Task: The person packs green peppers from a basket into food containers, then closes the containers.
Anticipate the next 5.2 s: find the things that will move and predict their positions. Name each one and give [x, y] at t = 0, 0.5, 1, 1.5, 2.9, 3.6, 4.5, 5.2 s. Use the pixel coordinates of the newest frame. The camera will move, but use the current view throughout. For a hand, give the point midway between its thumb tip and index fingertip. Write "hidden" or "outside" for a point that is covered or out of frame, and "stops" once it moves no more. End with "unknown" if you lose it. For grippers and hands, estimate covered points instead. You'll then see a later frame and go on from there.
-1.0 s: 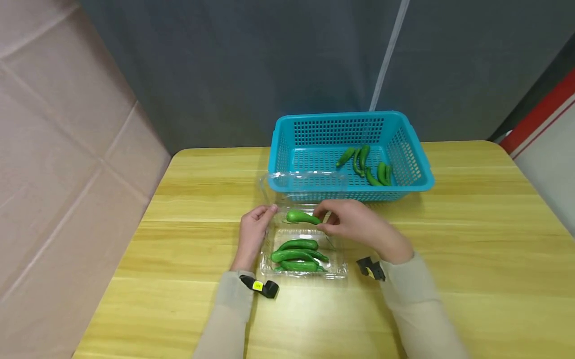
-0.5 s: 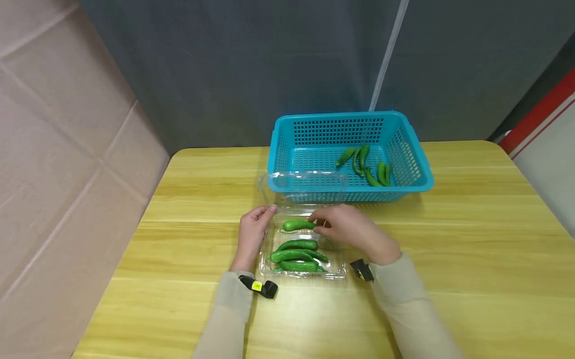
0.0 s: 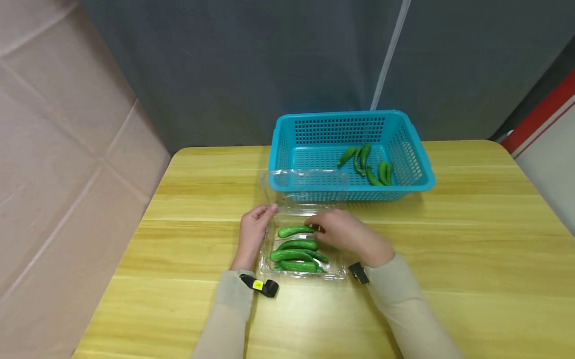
right hand: [309, 233] [301, 233] [303, 233] [304, 234] [308, 223] [336, 201] [373, 181] [384, 173]

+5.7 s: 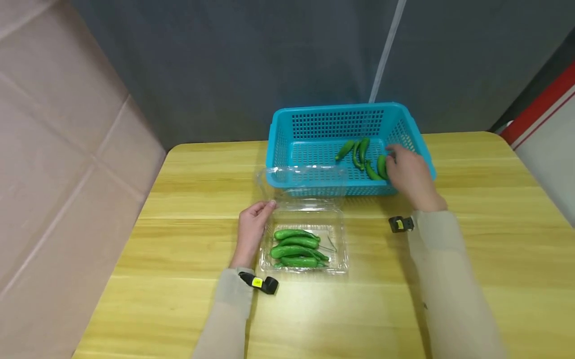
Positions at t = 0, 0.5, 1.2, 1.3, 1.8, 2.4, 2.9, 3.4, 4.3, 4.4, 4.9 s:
green pepper: [382, 168] [382, 168] [378, 163] [377, 164] [372, 165] [378, 156] [374, 145] [368, 144] [359, 149] [358, 149] [352, 153]
right hand: [390, 149] [392, 159] [379, 172] [378, 173] [383, 172] [390, 168] [383, 155] [378, 158] [365, 166] [364, 167] [362, 172]

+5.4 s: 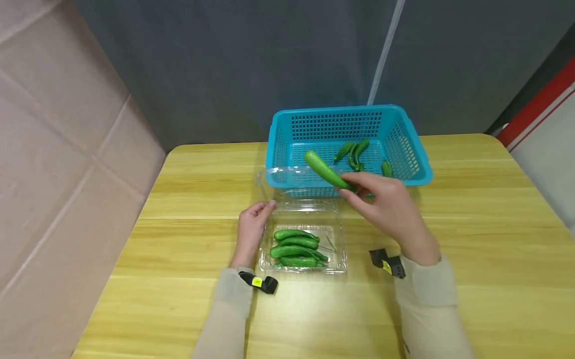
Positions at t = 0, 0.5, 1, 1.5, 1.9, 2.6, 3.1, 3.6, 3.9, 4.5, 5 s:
green pepper: [326, 173] [314, 194] [316, 211] [310, 221] [303, 225] [302, 227] [297, 225] stops
right hand: [341, 189] [330, 205] [329, 216] [318, 223] [308, 226] [310, 231] [310, 228] [317, 231] [318, 229] [314, 229] [306, 228]

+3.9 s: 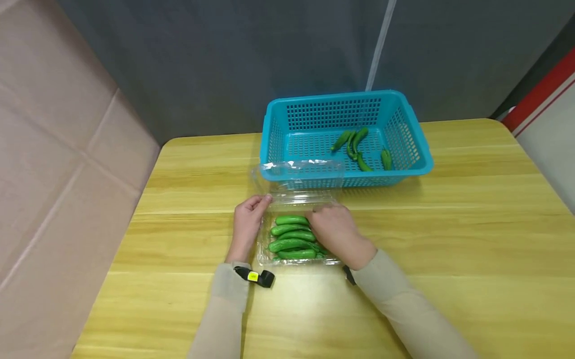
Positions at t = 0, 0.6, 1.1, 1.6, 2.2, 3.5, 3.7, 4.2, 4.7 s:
right hand: [316, 223] [313, 223] [304, 223] [310, 215] [329, 202] [369, 171] [372, 167] [375, 163] [373, 160]

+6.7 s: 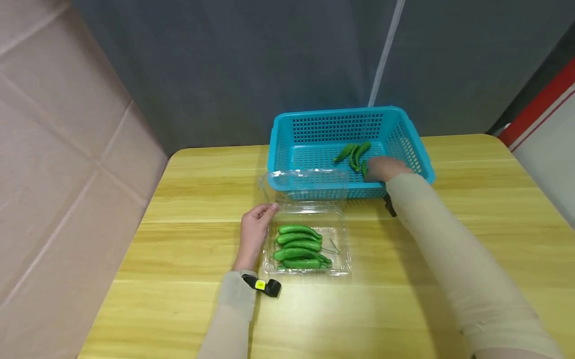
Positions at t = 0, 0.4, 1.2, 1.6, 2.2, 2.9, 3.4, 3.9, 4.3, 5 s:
green pepper: [365, 171] [367, 162] [371, 150] [363, 150] [358, 154] [353, 166] [358, 168] [359, 167] [348, 175] [318, 204]
right hand: [373, 178] [374, 171] [377, 157] [367, 159] [361, 164] [356, 175] [359, 178] [360, 179] [350, 190] [324, 215]

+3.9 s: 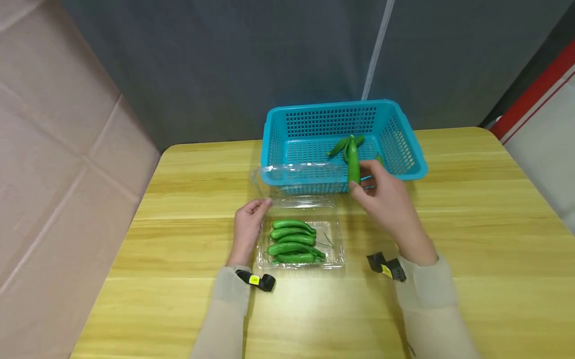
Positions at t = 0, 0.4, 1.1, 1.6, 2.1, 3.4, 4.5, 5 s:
green pepper: [353, 163] [343, 170] [313, 200] [307, 213] [302, 222] stops
right hand: [355, 174] [345, 185] [318, 211] [314, 223] [308, 228] [306, 225] [303, 223] [309, 216]

